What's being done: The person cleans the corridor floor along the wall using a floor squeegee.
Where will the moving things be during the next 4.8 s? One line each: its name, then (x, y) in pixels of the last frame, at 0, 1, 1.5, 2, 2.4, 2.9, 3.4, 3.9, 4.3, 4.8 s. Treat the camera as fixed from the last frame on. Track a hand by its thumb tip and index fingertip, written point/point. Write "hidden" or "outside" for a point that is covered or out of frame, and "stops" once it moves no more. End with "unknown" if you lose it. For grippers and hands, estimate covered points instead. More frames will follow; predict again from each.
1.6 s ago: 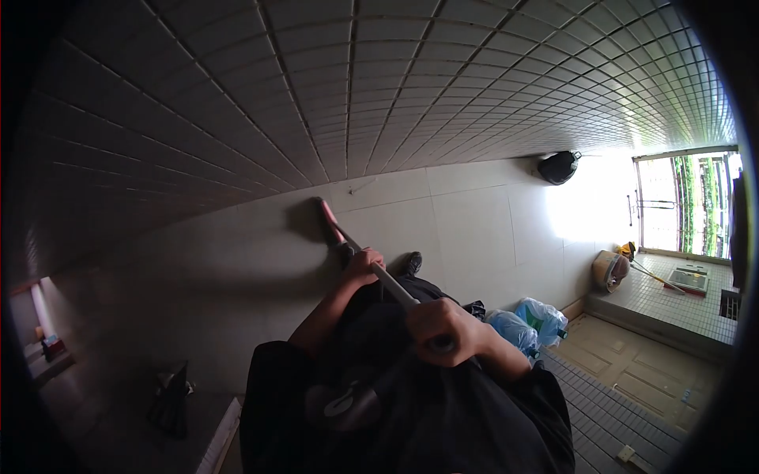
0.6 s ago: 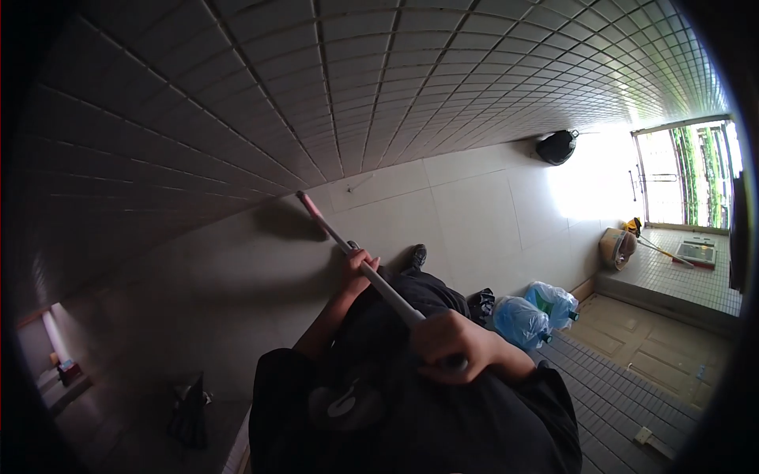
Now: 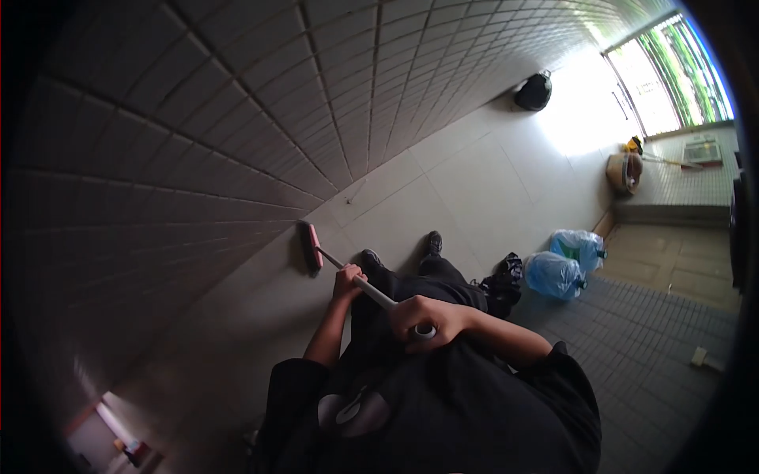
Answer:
pink floor squeegee with gray handle: (365, 287) (463, 210) (520, 192) (529, 200) (462, 231) (439, 254) (442, 234) (494, 179) (527, 153) (550, 150)
left hand: (364, 273)/(358, 277) (441, 216)/(432, 222) (494, 200)/(486, 205) (503, 210)/(496, 213) (438, 237)/(429, 243) (420, 256)/(410, 261) (425, 243)/(416, 247) (468, 193)/(459, 196) (497, 168)/(489, 170) (525, 167)/(518, 167)
right hand: (407, 348)/(414, 340) (536, 234)/(542, 231) (588, 222)/(594, 220) (611, 244)/(618, 237) (538, 245)/(544, 239) (504, 272)/(511, 263) (507, 246)/(515, 239) (565, 179)/(568, 176) (590, 152)/(594, 153) (615, 158)/(617, 158)

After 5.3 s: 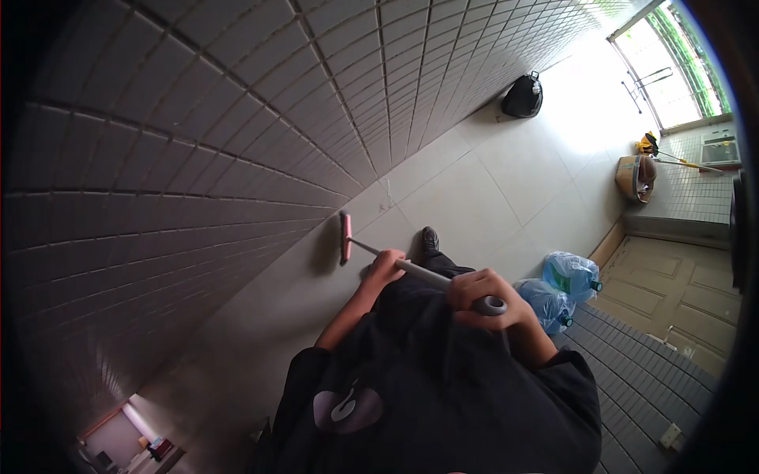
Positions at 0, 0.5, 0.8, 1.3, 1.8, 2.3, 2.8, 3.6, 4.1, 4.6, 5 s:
pink floor squeegee with gray handle: (407, 267) (359, 305) (368, 300) (397, 285) (409, 290) (358, 332) (351, 344) (366, 312) (377, 302) (344, 308) (371, 293)
left hand: (409, 262)/(399, 264) (367, 293)/(357, 297) (376, 284)/(367, 289) (406, 268)/(397, 271) (419, 270)/(409, 274) (368, 315)/(360, 320) (360, 330)/(355, 331) (384, 291)/(373, 295) (390, 280)/(380, 285) (348, 293)/(341, 297) (373, 279)/(365, 281)
right hand: (459, 316)/(471, 313) (375, 351)/(387, 343) (385, 355)/(394, 348) (411, 366)/(419, 360) (432, 394)/(451, 387) (389, 386)/(406, 377) (366, 389)/(374, 380) (386, 403)/(386, 395) (411, 389)/(421, 385) (375, 351)/(380, 347) (400, 348)/(406, 342)

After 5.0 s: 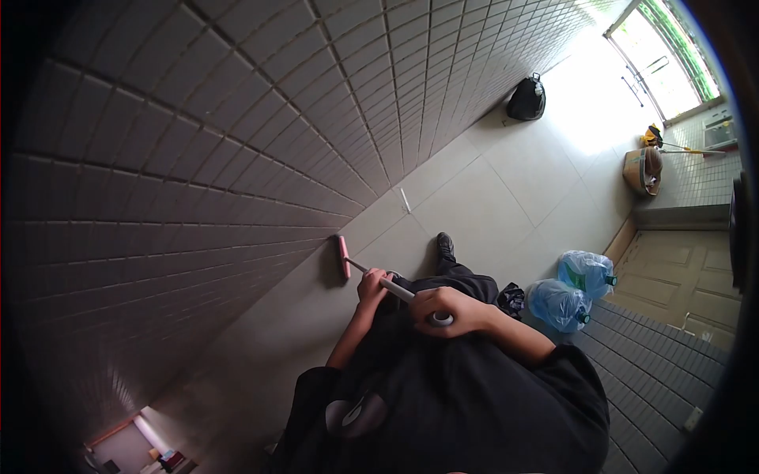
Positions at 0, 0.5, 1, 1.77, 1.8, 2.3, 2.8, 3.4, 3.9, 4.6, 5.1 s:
pink floor squeegee with gray handle: (390, 286) (450, 242) (501, 217) (450, 342) (448, 348) (457, 372) (463, 353) (473, 307) (474, 305) (467, 362) (450, 371)
left hand: (391, 276)/(383, 279) (441, 242)/(433, 244) (486, 228)/(476, 231) (439, 329)/(434, 338) (438, 335)/(433, 343) (449, 345)/(447, 355) (454, 325)/(453, 335) (461, 275)/(459, 286) (463, 271)/(461, 280) (454, 335)/(452, 345) (443, 352)/(442, 357)
right hand: (422, 329)/(427, 323) (500, 283)/(507, 281) (568, 257)/(576, 253) (500, 363)/(506, 355) (495, 371)/(501, 363) (487, 414)/(494, 407) (506, 403)/(515, 395) (521, 382)/(522, 377) (519, 396)/(517, 390) (522, 404)/(530, 395) (482, 404)/(485, 395)

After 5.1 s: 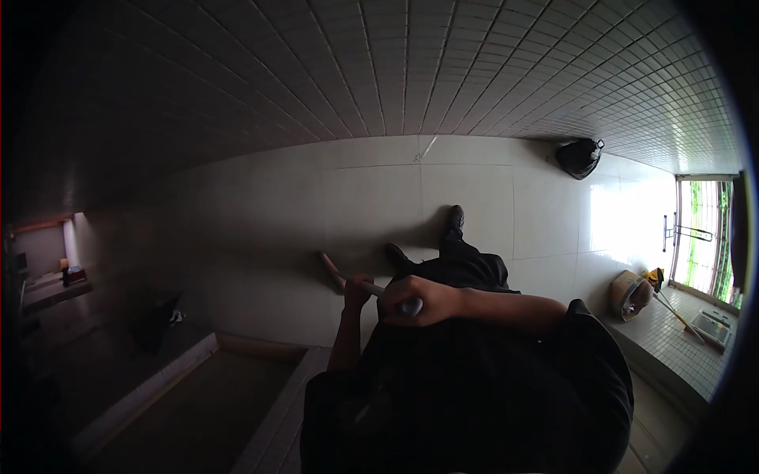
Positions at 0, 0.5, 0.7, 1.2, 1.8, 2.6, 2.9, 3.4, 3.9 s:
pink floor squeegee with gray handle: (371, 288) (390, 267) (411, 250) (465, 214) (493, 197) (378, 272) (372, 268) (443, 200) (514, 165)
left hand: (373, 280)/(368, 285) (392, 260)/(383, 266) (409, 243)/(399, 250) (449, 215)/(440, 221) (478, 199)/(470, 200) (379, 263)/(372, 265) (379, 258)/(372, 260) (437, 204)/(426, 201) (495, 178)/(485, 175)
right hand: (391, 322)/(400, 314) (420, 313)/(428, 309) (451, 297)/(460, 293) (529, 258)/(528, 254) (541, 280)/(547, 272) (414, 311)/(419, 304) (396, 303)/(397, 297) (497, 225)/(497, 217) (583, 178)/(586, 177)

